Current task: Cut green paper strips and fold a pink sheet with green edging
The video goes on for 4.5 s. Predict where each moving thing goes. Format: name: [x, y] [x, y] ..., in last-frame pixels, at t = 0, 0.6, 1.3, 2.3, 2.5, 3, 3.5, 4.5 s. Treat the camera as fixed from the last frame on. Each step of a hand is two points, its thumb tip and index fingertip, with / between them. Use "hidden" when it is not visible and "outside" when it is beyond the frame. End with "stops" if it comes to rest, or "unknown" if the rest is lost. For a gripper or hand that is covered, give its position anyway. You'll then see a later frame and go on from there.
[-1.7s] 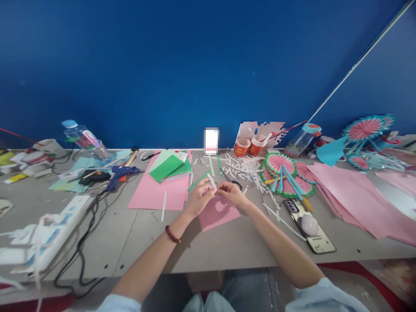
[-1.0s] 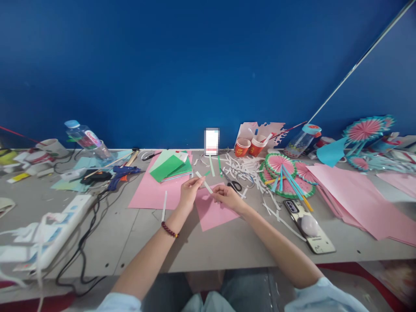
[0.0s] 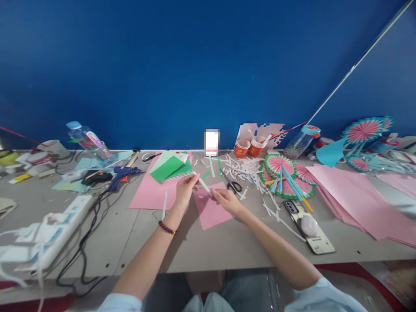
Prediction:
pale green paper strip: [203, 185] [212, 185] [213, 186] [216, 184] [216, 185] [216, 185] [216, 185] [195, 171]
white tape backing strip: hidden hidden hidden hidden hidden hidden [222, 185] [245, 177]
left hand: [201, 176]/[200, 179] [209, 182]/[210, 183] [209, 183]/[209, 185] [215, 189]/[216, 190] [215, 191]/[217, 190] [216, 191]/[218, 191] [215, 190]/[217, 190] [186, 172]/[186, 172]
right hand: [212, 192]/[211, 199] [217, 191]/[217, 195] [220, 192]/[219, 195] [220, 190]/[213, 188] [220, 190]/[213, 189] [222, 190]/[216, 190] [223, 189]/[219, 189] [253, 172]/[256, 172]

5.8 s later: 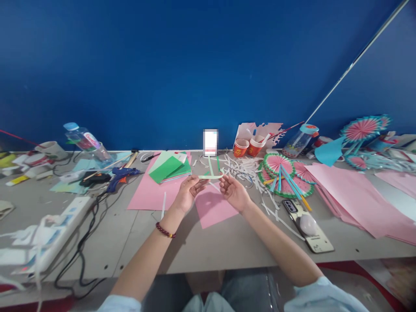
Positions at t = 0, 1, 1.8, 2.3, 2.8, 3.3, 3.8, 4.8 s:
pale green paper strip: [210, 178] [214, 190] [212, 191] [213, 192] [215, 196] [215, 196] [207, 189] [202, 186]
white tape backing strip: hidden hidden hidden [213, 185] [213, 184] [213, 185] [215, 186] [217, 174]
left hand: [199, 179]/[197, 179] [213, 189]/[215, 189] [212, 189]/[214, 188] [213, 190]/[216, 192] [215, 191]/[215, 195] [216, 190]/[216, 195] [205, 181]/[206, 185] [198, 178]/[208, 185]
right hand: [228, 175]/[221, 177] [216, 189]/[215, 193] [215, 190]/[218, 191] [221, 190]/[215, 184] [218, 192]/[214, 188] [218, 191]/[214, 189] [223, 189]/[219, 187] [228, 180]/[229, 177]

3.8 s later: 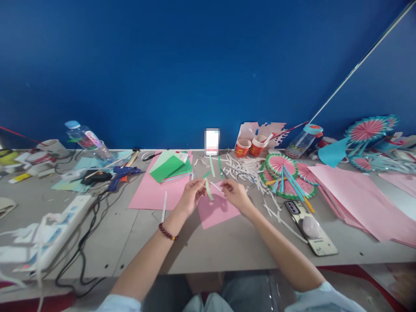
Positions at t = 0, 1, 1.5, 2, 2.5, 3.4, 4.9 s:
pale green paper strip: [209, 189] [204, 185] [205, 185] [211, 189] [214, 191] [212, 194] [211, 203]
white tape backing strip: [216, 186] [219, 174] [227, 171] hidden hidden hidden hidden
left hand: [206, 181]/[208, 185] [199, 177]/[209, 185] [199, 176]/[211, 184] [210, 184]/[209, 190] [212, 184]/[214, 188] [209, 191]/[219, 188] [204, 195]/[211, 192]
right hand: [225, 189]/[221, 188] [230, 180]/[230, 177] [230, 177]/[229, 176] [217, 190]/[211, 193] [216, 195]/[214, 194] [215, 196]/[212, 199] [215, 196]/[218, 198]

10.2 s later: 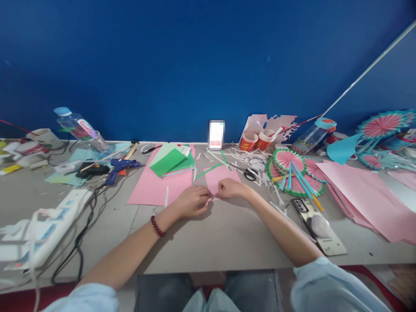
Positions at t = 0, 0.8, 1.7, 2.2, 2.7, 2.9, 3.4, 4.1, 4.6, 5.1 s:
pale green paper strip: [214, 198] [215, 198] [216, 198] [217, 197] [217, 198] [219, 198] [220, 197] stops
left hand: [207, 203]/[211, 203] [206, 204]/[211, 203] [208, 206]/[215, 202] [208, 205]/[215, 202] [209, 205]/[216, 201] [211, 206]/[219, 199] [212, 208]/[218, 201] [211, 209]/[221, 199] [213, 210]/[220, 201] [216, 212]/[222, 200]
right hand: [218, 196]/[221, 194] [218, 196]/[222, 197] [219, 196]/[223, 195] [222, 195]/[226, 197] [222, 195]/[226, 196] [223, 195]/[227, 197] [223, 194]/[226, 197] [224, 194]/[229, 195] stops

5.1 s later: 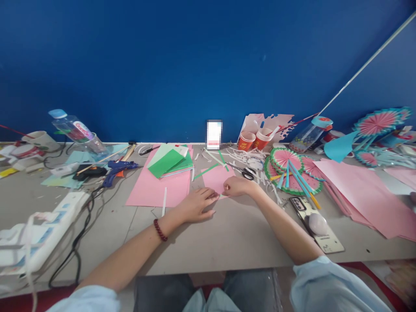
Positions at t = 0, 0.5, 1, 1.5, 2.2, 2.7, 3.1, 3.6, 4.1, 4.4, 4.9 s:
left hand: [214, 212]/[220, 200] [213, 215]/[221, 196] [212, 215]/[221, 198] [213, 220]/[221, 196] [212, 220]/[220, 196] [214, 207]/[216, 203] stops

